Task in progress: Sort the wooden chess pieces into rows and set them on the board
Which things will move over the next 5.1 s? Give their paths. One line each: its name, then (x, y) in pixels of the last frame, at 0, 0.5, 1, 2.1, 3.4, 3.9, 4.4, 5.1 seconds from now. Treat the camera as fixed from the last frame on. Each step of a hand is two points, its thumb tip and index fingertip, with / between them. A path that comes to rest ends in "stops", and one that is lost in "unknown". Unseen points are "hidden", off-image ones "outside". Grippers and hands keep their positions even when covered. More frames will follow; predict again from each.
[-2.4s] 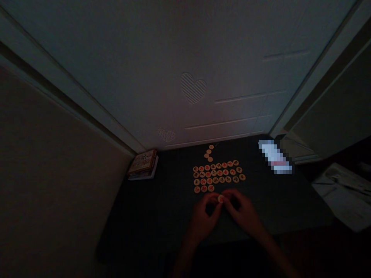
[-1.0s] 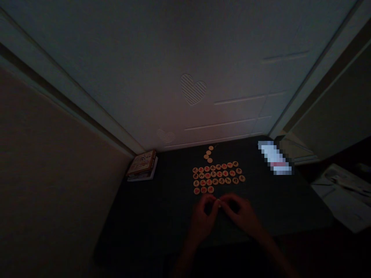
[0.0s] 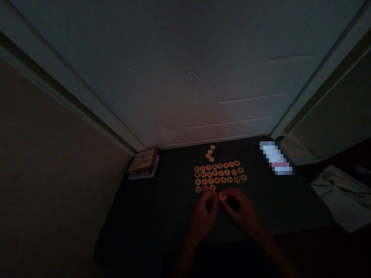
round wooden chess piece: (222, 197) (221, 189) stops
round wooden chess piece: (213, 147) (213, 147) (213, 147) hidden hidden (231, 189) (234, 187) (229, 196)
left hand: (218, 199)/(219, 196) (214, 203)/(220, 197) (213, 203)/(219, 198) (208, 200)/(212, 199) (212, 201)/(216, 198) (218, 205)/(224, 196) (218, 205)/(223, 195) (217, 204)/(220, 200)
right hand: (224, 201)/(222, 195) (224, 197)/(221, 190) (225, 198)/(219, 188) (222, 150)/(217, 150) (223, 202)/(218, 201) (232, 192)/(227, 186) (234, 191)/(231, 183) (226, 199)/(224, 195)

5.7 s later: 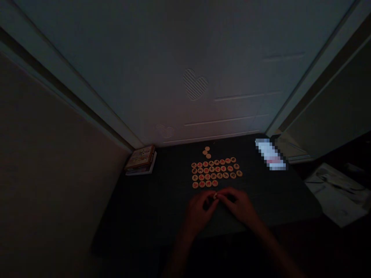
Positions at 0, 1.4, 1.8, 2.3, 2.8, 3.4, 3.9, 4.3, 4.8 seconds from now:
round wooden chess piece: (216, 196) (224, 184) (224, 185) (222, 183) stops
round wooden chess piece: (205, 153) (205, 153) (205, 153) (205, 153) (205, 153) (204, 153) (199, 159) (195, 164) (222, 195)
left hand: (217, 202)/(216, 195) (213, 198)/(217, 196) (213, 198)/(217, 196) (213, 198)/(217, 197) (213, 200)/(217, 197) (204, 152)/(210, 148) (197, 150)/(201, 149) (195, 168)/(198, 162) (220, 194)/(223, 192)
right hand: (219, 197)/(216, 196) (225, 188)/(223, 181) (227, 191)/(224, 187) (226, 190)/(222, 186) (228, 189)/(223, 185) (232, 192)/(227, 190) (231, 193)/(226, 190) (231, 193)/(226, 190) (235, 190)/(231, 186)

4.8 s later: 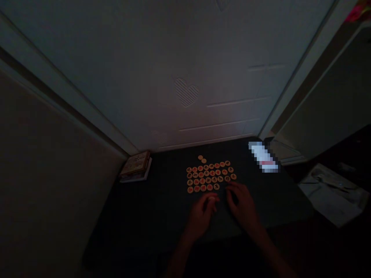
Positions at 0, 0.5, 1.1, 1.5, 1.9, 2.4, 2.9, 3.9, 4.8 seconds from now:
round wooden chess piece: (216, 199) (212, 196) (215, 197) (216, 197) (215, 196) (217, 198) (216, 197) (220, 200) (224, 196)
left hand: (214, 197)/(217, 196) (214, 197)/(216, 192) (216, 199)/(216, 197) (216, 199)/(216, 196) (216, 199)/(216, 195) (217, 200)/(217, 195) (217, 200)/(215, 196) (221, 205)/(222, 197) (221, 206)/(221, 194)
right hand: (229, 193)/(225, 189) (228, 193)/(224, 190) (228, 186)/(223, 175) (231, 188)/(226, 181) (230, 192)/(225, 189) (227, 195)/(222, 192) (222, 202)/(221, 197) (223, 200)/(223, 199) (225, 195)/(227, 196)

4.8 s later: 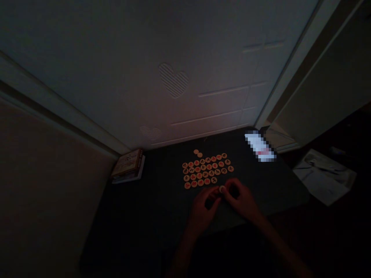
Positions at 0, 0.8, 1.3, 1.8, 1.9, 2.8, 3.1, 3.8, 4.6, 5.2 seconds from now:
round wooden chess piece: (223, 189) (223, 180) stops
round wooden chess piece: (196, 151) (196, 151) (196, 151) (196, 151) (195, 151) (189, 149) (198, 163) (218, 193) (220, 195) (230, 180)
left hand: (219, 200)/(219, 188) (217, 198)/(221, 196) (217, 198)/(221, 195) (202, 173)/(205, 170) (198, 157)/(201, 154) (190, 152)/(192, 147) (200, 168)/(201, 161) (218, 195)/(221, 194) (223, 200)/(220, 195) (221, 200)/(219, 193)
right hand: (223, 189)/(225, 189) (224, 191)/(219, 187) (223, 192)/(219, 191) (227, 187)/(223, 186) (229, 185)/(225, 184) (228, 186)/(225, 186) (228, 186)/(225, 186) (220, 198)/(218, 194) (223, 193)/(222, 193) (230, 182)/(230, 181)

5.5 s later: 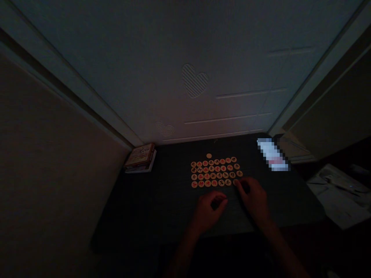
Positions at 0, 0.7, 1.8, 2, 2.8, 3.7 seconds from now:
round wooden chess piece: (209, 156) (209, 156) (209, 156) (207, 152) (221, 192) (228, 195)
left hand: (226, 201)/(227, 199) (210, 153)/(210, 150) (206, 149)/(203, 149) (209, 154)/(207, 151) (223, 193)/(225, 189) (228, 198)/(227, 195)
right hand: (237, 182)/(239, 184) (241, 190)/(236, 183) (241, 189)/(237, 185) (241, 190)/(237, 185) (238, 195)/(234, 190) (235, 195)/(232, 190)

